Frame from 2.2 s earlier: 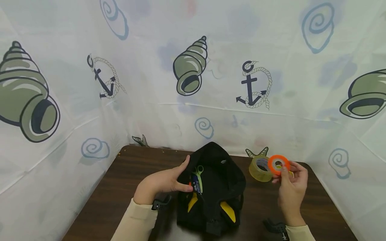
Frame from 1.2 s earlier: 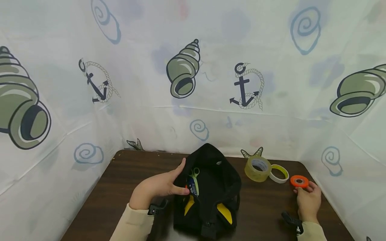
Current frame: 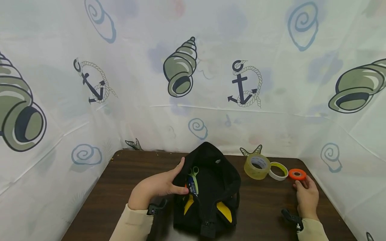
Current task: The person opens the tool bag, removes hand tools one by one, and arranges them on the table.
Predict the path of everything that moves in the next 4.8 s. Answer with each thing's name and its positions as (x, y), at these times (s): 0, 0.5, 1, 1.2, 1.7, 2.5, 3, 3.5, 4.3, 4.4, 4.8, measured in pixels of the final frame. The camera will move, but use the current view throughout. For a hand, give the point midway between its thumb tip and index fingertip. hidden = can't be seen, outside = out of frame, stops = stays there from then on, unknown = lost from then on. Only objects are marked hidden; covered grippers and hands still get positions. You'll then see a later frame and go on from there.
right hand: (297, 177) (295, 179) (293, 177) (288, 177) (273, 180) (246, 169) (224, 142) (204, 144) (190, 161) (190, 162) (192, 170)

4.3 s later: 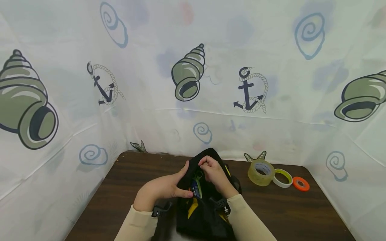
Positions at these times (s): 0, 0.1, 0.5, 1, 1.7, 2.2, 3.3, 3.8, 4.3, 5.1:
light green scissors: (198, 183) (198, 183) (198, 183) (200, 185) (207, 186) (206, 183) (221, 167) (242, 176) (267, 188) (266, 204)
right hand: (195, 165) (195, 165) (196, 173) (195, 175) (198, 167) (195, 172) (216, 162) (245, 169) (269, 178) (262, 195)

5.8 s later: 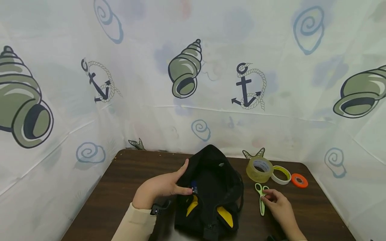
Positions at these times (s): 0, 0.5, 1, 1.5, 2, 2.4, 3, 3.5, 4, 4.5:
right hand: (256, 194) (256, 196) (260, 192) (266, 185) (243, 183) (218, 178) (197, 164) (191, 166) (192, 178) (189, 185)

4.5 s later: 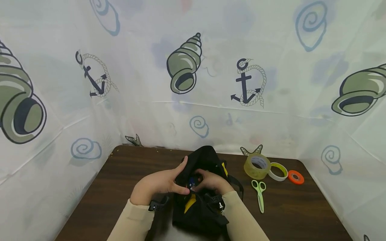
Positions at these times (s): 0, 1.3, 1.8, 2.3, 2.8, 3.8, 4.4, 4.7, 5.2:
blue and white glue stick: (192, 184) (196, 180) (199, 181) (202, 180) (203, 178) (232, 179) (268, 190) (282, 197) (278, 198)
right hand: (187, 182) (189, 183) (189, 180) (192, 176) (194, 170) (225, 174) (261, 184) (277, 193) (272, 196)

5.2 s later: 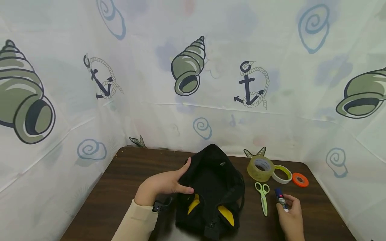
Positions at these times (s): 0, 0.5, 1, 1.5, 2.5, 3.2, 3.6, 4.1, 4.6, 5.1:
blue and white glue stick: (282, 200) (275, 198) (271, 195) stops
right hand: (276, 199) (275, 202) (271, 200) (268, 200) (276, 197) (255, 184) (223, 176) (199, 170) (197, 170) (192, 169)

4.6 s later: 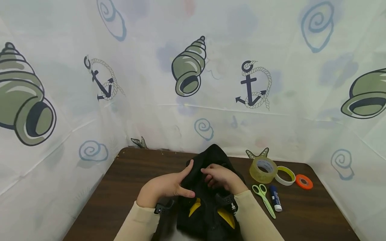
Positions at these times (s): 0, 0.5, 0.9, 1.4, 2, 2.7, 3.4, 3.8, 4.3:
orange and black tool: hidden hidden hidden hidden hidden (195, 190) (195, 187) (199, 184) (199, 181)
right hand: (198, 172) (193, 171) (194, 179) (191, 183) (191, 180) (192, 183) (193, 185) (195, 183) (196, 185)

